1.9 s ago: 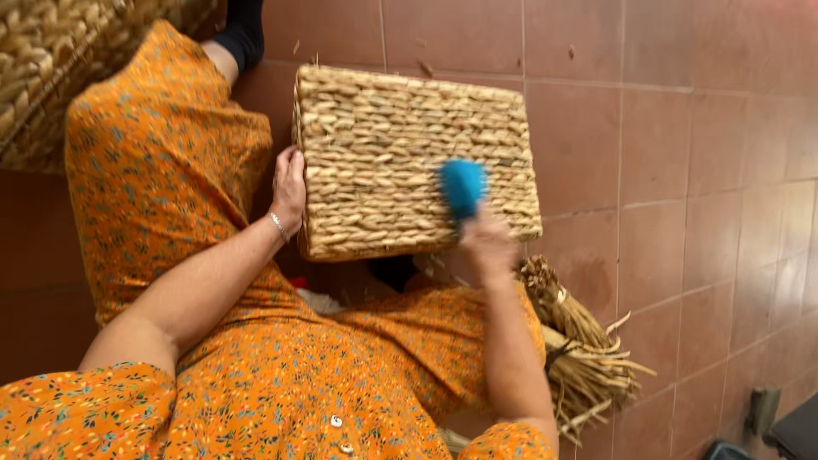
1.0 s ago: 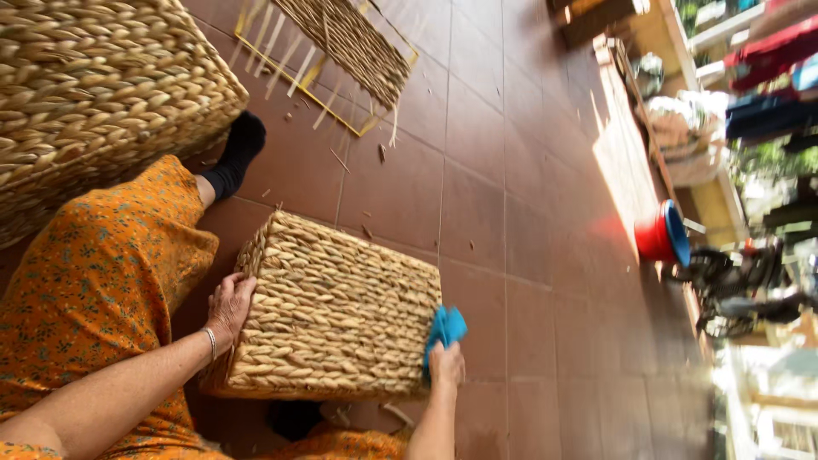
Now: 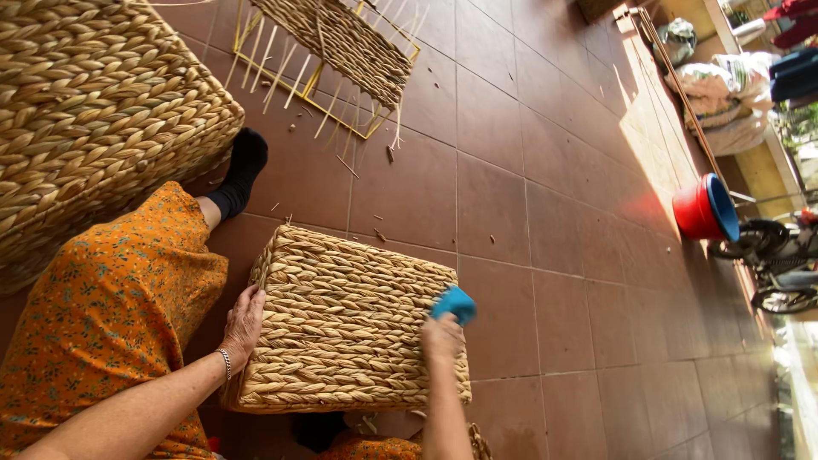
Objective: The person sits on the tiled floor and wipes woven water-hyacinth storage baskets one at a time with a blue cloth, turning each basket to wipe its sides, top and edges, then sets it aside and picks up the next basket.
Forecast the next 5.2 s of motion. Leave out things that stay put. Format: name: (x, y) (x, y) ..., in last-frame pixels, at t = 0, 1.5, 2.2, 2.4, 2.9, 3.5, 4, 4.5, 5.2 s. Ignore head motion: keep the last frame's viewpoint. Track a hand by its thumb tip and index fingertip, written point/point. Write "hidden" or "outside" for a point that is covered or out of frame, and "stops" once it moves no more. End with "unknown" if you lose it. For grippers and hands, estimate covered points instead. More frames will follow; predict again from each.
small rectangular woven basket: (351, 322) (350, 338) (357, 329) (361, 327) (356, 325) (369, 306) (391, 269) (398, 273) (403, 276)
blue cloth: (452, 307) (468, 381) (463, 348) (395, 303) (448, 306) (491, 314) (483, 331) (325, 273) (332, 260)
left hand: (265, 282)/(260, 279) (248, 300)/(250, 293) (250, 298)/(255, 291) (249, 298)/(255, 294) (259, 266)/(269, 270) (269, 237)/(278, 229) (323, 292)/(298, 248) (330, 318)/(310, 264) (321, 334)/(310, 274)
right hand: (429, 314)/(450, 319) (447, 394)/(462, 400) (450, 354)/(469, 360) (377, 330)/(391, 321) (442, 323)/(458, 321) (494, 310)/(489, 312) (495, 321)/(489, 319) (355, 313)/(355, 287) (358, 316)/(358, 282)

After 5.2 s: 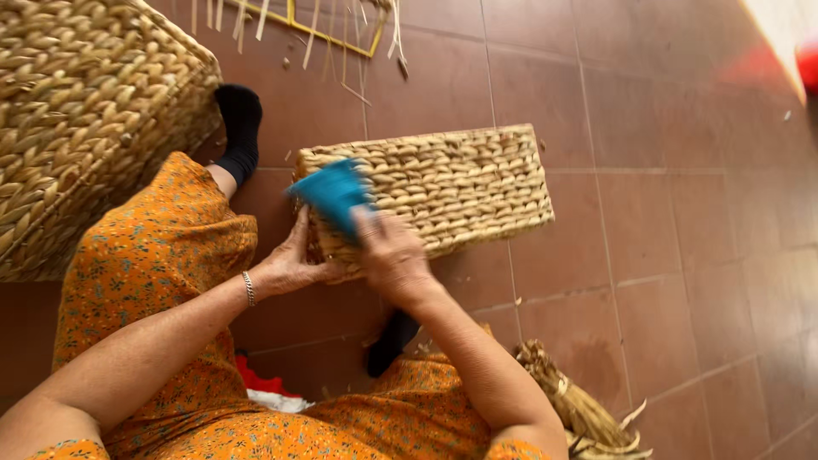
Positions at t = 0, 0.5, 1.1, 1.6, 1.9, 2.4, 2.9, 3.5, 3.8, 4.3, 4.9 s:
small rectangular woven basket: (422, 198) (413, 199) (421, 199) (423, 196) (419, 200) (425, 192) (419, 202) (404, 209) (395, 210) (443, 210) (463, 236)
blue cloth: (334, 194) (546, 170) (485, 157) (292, 216) (497, 156) (320, 189) (554, 182) (411, 168) (529, 165) (528, 150) (661, 180)
left hand: (341, 273)/(323, 213) (339, 274)/(304, 201) (340, 275)/(303, 203) (331, 257)/(317, 212) (342, 267)/(304, 201) (339, 255)/(320, 212) (286, 213)/(292, 211) (297, 199)/(303, 217) (291, 186)/(315, 199) (330, 211)/(343, 210) (392, 280)/(335, 198)
right hand: (376, 250)/(366, 213) (521, 197)/(554, 181) (490, 195)/(505, 168) (350, 256)/(328, 228) (504, 189)/(515, 169) (365, 238)/(348, 205) (544, 208)/(570, 192) (449, 201)/(442, 172) (529, 200)/(550, 178) (530, 204)/(549, 176) (615, 261)/(650, 233)

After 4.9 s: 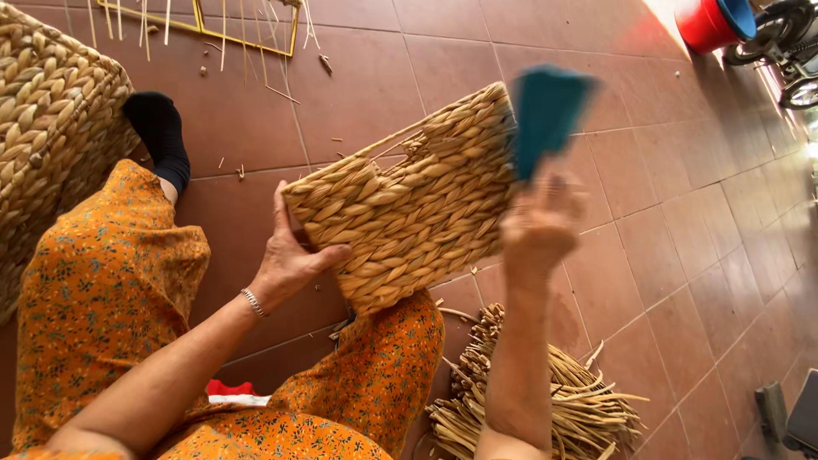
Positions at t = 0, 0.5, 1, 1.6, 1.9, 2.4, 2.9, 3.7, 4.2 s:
small rectangular woven basket: (403, 198) (400, 178) (414, 180) (428, 170) (427, 179) (433, 158) (404, 204) (372, 238) (366, 245)
blue cloth: (547, 115) (527, 109) (371, 168) (397, 174) (414, 160) (359, 230) (469, 131) (389, 194) (438, 156)
left hand: (344, 248)/(276, 181) (346, 235)/(286, 173) (347, 238)/(282, 178) (341, 142)/(339, 142) (346, 161)/(341, 176) (351, 160)/(348, 179) (313, 222)/(313, 229) (277, 270)/(277, 271) (283, 410)/(305, 405)
right hand: (528, 192)/(547, 160) (524, 160)/(549, 130) (433, 205)/(410, 177) (433, 232)/(422, 201) (461, 204)/(459, 181) (382, 283)/(373, 248) (474, 197)/(486, 162) (419, 256)/(414, 227) (458, 218)/(459, 186)

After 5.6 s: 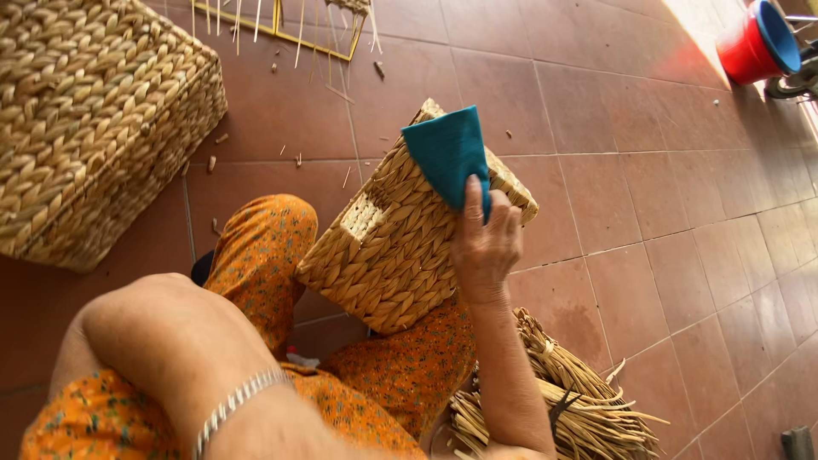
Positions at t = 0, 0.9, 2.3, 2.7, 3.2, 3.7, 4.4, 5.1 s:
small rectangular woven basket: (409, 224) (432, 210) (383, 237) (368, 232) (352, 238) (360, 234) (363, 235) (397, 217)
blue cloth: (451, 156) (350, 267) (412, 229) (373, 238) (465, 160) (321, 205) (484, 169) (372, 189)
left hand: (484, 399)/(536, 369) (342, 204)/(350, 232) (360, 185)/(367, 188) (322, 187)/(323, 202) (280, 195)/(285, 203) (275, 196)/(279, 200) (294, 197)/(292, 207) (324, 165)/(319, 177)
right hand: (462, 213)/(469, 189) (389, 294)/(370, 267) (436, 269)/(443, 230) (394, 275)/(391, 240) (460, 181)/(473, 165) (366, 234)/(361, 204) (489, 172)/(487, 176) (394, 230)/(395, 207)

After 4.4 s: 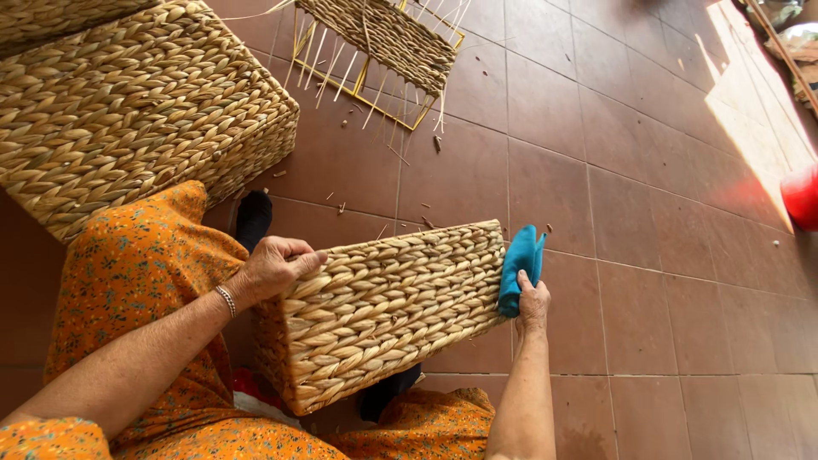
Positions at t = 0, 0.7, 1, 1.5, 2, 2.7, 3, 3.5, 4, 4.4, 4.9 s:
small rectangular woven basket: (381, 310) (420, 299) (415, 300) (417, 291) (405, 294) (406, 292) (419, 291) (406, 293) (417, 292) (409, 291) (417, 294)
blue cloth: (520, 267) (403, 267) (467, 264) (380, 260) (541, 276) (537, 274) (397, 254) (535, 274) (359, 282) (538, 287) (421, 262)
left hand: (325, 257)/(320, 265) (362, 231)/(354, 241) (360, 233)/(353, 241) (356, 219)/(346, 230) (360, 234)/(350, 244) (361, 233)/(350, 244) (359, 229)/(349, 238) (364, 234)/(350, 246) (360, 227)/(350, 232) stops
right hand: (525, 271)/(522, 274) (414, 313)/(421, 291) (471, 300)/(482, 279) (405, 308)/(408, 279) (510, 292)/(540, 287) (514, 289)/(545, 283) (407, 303)/(418, 271) (513, 292)/(543, 286) (397, 319)/(394, 288) (512, 297)/(538, 294) (443, 305)/(449, 276)

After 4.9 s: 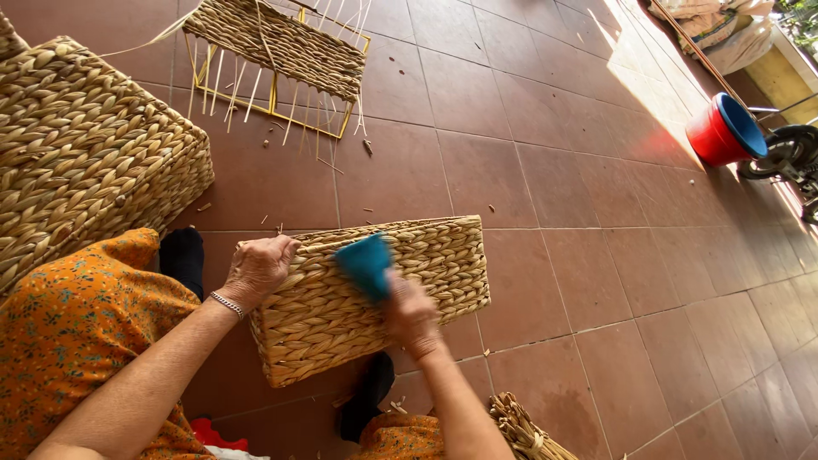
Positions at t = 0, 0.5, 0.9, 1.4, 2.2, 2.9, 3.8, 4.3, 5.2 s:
small rectangular woven basket: (368, 296) (359, 301) (352, 312) (386, 272) (327, 259) (322, 240) (323, 229) (318, 233) hidden
blue cloth: (366, 264) (489, 275) (490, 294) (521, 279) (455, 223) (405, 206) (250, 240) (460, 218) (248, 254)
left hand: (298, 242)/(289, 246) (374, 237)/(362, 238) (403, 263)/(388, 273) (372, 243)/(373, 240) (332, 166)/(321, 186) (281, 140)/(281, 154) stops
right hand: (395, 301)/(395, 271) (485, 285)/(494, 282) (490, 296)/(487, 297) (510, 297)/(526, 276) (434, 266)/(458, 242) (389, 261)/(407, 231) (293, 300)/(296, 257) (437, 247)/(463, 233) (286, 315)/(291, 274)

